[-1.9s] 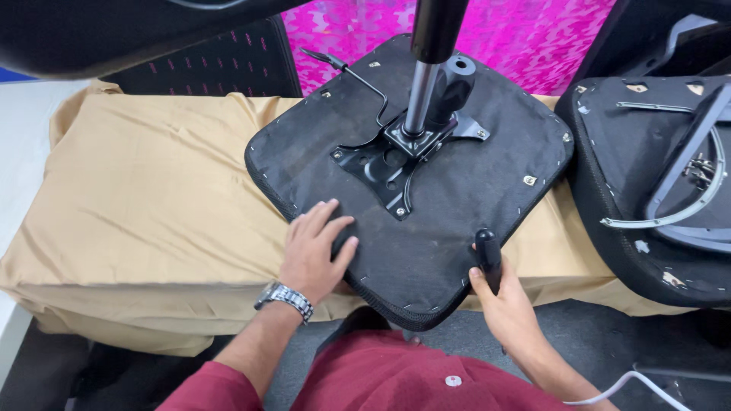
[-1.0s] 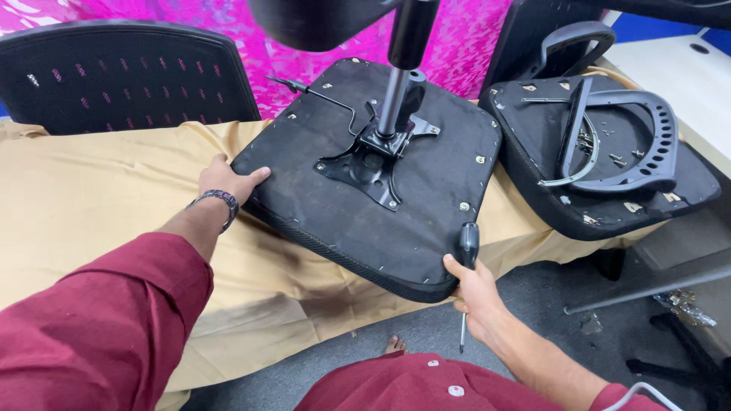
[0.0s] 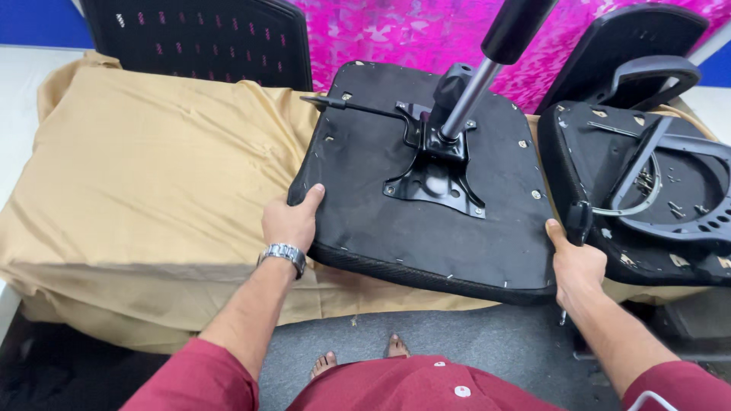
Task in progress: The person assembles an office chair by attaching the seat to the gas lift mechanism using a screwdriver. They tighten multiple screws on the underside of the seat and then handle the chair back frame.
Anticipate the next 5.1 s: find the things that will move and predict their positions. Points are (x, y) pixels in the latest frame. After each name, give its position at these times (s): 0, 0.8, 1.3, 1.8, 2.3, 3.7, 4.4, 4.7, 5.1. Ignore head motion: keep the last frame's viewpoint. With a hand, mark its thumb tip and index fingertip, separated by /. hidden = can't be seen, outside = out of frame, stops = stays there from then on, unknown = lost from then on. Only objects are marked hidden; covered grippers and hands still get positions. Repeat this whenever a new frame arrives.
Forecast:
black chair seat with gas lift and base: (429, 174) (394, 182) (424, 173) (418, 170) (416, 165) (408, 150) (397, 147) (401, 154) (394, 153)
black-handled screwdriver: (574, 247) (555, 244) (532, 247) (510, 266) (479, 290) (519, 243) (523, 231) (521, 257) (513, 284)
left hand: (319, 188)/(304, 200) (307, 260)/(310, 274) (396, 259)/(396, 281) (404, 270)/(397, 279) (315, 155)/(312, 174) (298, 138)/(309, 159) (312, 190)/(301, 198) (385, 205)/(334, 186) (432, 229)/(394, 196)
right hand: (548, 223)/(554, 244) (535, 224)/(537, 228) (514, 236)/(527, 225) (492, 253)/(505, 238) (459, 258)/(473, 264) (502, 219)/(501, 221) (505, 211)/(512, 215) (502, 244)/(511, 245) (493, 271)/(504, 262)

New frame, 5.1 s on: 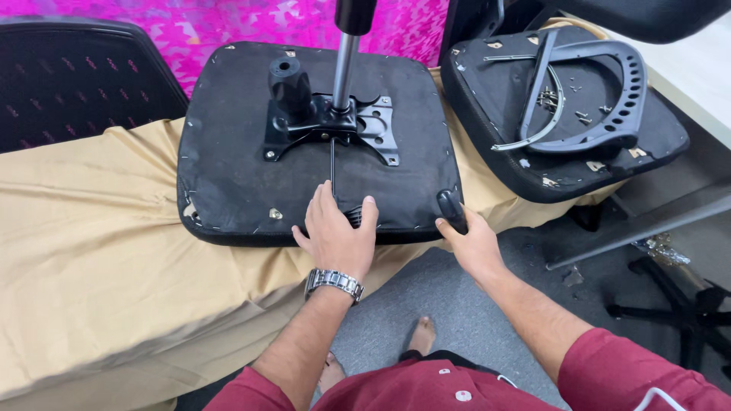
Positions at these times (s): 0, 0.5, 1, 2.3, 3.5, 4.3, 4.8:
black-handled screwdriver: (460, 226) (510, 202) (630, 121) (595, 104) (700, 91) (512, 206) (394, 218)
small metal screw: hidden hidden hidden hidden (669, 89) (475, 219) (362, 222)
left hand: (370, 200)/(326, 179) (496, 208)/(495, 203) (589, 129)/(586, 129) (587, 110)/(579, 113) (667, 100)/(664, 80) (474, 225)/(463, 214) (332, 236)/(327, 232)
right hand: (440, 221)/(448, 209) (493, 204)/(484, 204) (610, 114)/(597, 122) (595, 108)/(585, 103) (673, 92)/(662, 91) (491, 214)/(484, 219) (369, 220)/(366, 223)

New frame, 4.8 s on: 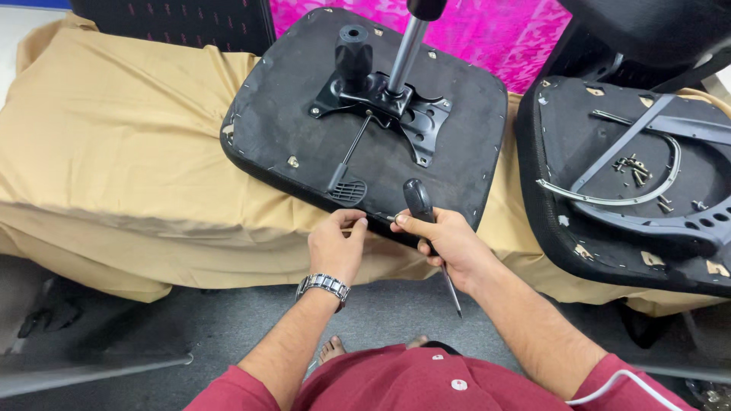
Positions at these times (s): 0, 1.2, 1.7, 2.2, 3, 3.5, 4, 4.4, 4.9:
black-handled screwdriver: (428, 228) (421, 212) (446, 152) (441, 149) (442, 150) (433, 159) (419, 165) (418, 157) (411, 151)
small metal screw: (395, 218) (393, 206) (392, 205) (391, 204) hidden hidden hidden hidden hidden
left hand: (363, 218)/(362, 213) (383, 207)/(395, 197) (382, 205)/(393, 200) (382, 205)/(395, 200) (389, 206)/(392, 198) (391, 204)/(390, 203) (394, 204)/(400, 192) (393, 202)/(394, 195) (394, 203)/(407, 189)
right hand: (402, 220)/(400, 220) (394, 208)/(400, 216) (448, 135)/(453, 125) (438, 136)/(446, 126) (431, 142)/(445, 127) (407, 167)/(420, 155) (395, 177)/(402, 160) (397, 171)/(401, 155) (393, 167)/(394, 152)

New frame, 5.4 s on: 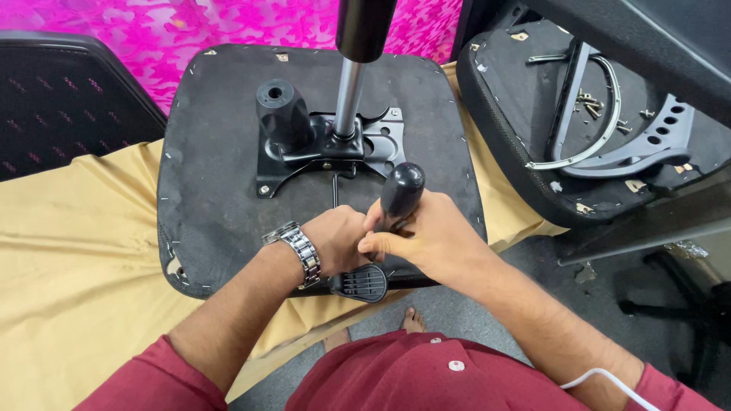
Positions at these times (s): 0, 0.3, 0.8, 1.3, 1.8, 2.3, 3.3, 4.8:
left hand: (372, 260)/(375, 251) (373, 257)/(380, 238) (369, 262)/(372, 258) (378, 259)/(370, 239) (374, 261)/(371, 256) (372, 253)/(375, 226) (372, 260)/(363, 256) (376, 256)/(369, 246)
right hand: (368, 244)/(369, 233) (373, 239)/(369, 220) (377, 234)/(381, 218) (381, 241)/(371, 216) (380, 241)/(375, 225) (375, 252)/(372, 239) (380, 252)/(388, 229) (380, 246)/(378, 229)

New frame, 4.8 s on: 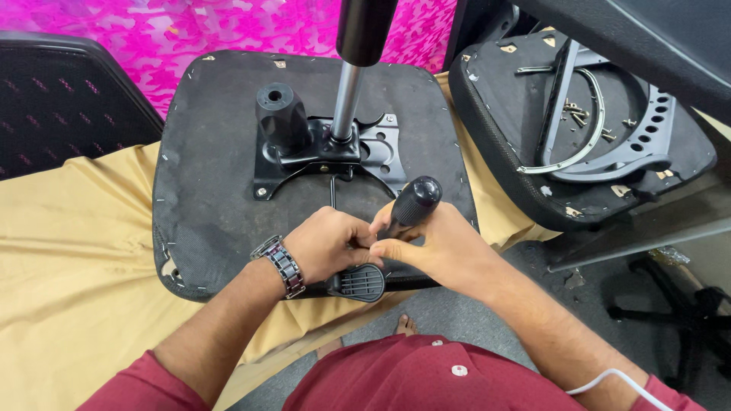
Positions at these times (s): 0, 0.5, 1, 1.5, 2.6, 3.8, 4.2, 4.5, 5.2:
black-handled screwdriver: (400, 220) (399, 207) (401, 211) (404, 219) (394, 217) (396, 224) (394, 226) (392, 227) (389, 232)
left hand: (377, 261)/(369, 251) (380, 249)/(380, 246) (382, 247)/(383, 236) (387, 250)/(383, 239) (381, 250)/(374, 246) (382, 258)/(379, 240) (380, 255)/(376, 249) (382, 257)/(380, 246) (371, 255)/(376, 244)
right hand: (381, 250)/(380, 234) (390, 234)/(381, 203) (388, 236)/(389, 215) (380, 244)/(389, 223) (378, 250)/(379, 225) (377, 250)/(383, 235) (383, 257)/(391, 239) (383, 259)/(395, 241) (381, 261)/(393, 235)

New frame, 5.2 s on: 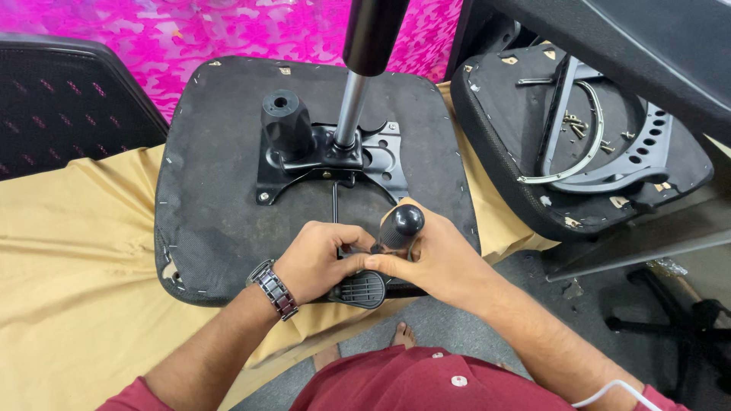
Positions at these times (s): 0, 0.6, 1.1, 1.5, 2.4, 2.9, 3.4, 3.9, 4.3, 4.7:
black-handled screwdriver: (392, 236) (396, 233) (392, 232) (391, 222) (399, 224) (400, 221) (402, 223) (398, 212) (389, 214) (395, 208)
left hand: (373, 259)/(378, 248) (381, 266)/(378, 254) (384, 258)/(375, 254) (378, 256)/(376, 248) (389, 251)/(384, 235) (390, 258)/(387, 240) (386, 250)/(386, 235) (388, 248)/(382, 225) (392, 249)/(384, 225) (388, 242)/(378, 223)
right hand: (383, 265)/(395, 239) (376, 258)/(382, 239) (379, 259)/(372, 233) (382, 257)/(378, 236) (387, 255)/(385, 227) (395, 247)/(389, 227) (386, 253)/(394, 231) (389, 241)/(378, 219) (388, 243)/(381, 219) (396, 234)/(385, 198)

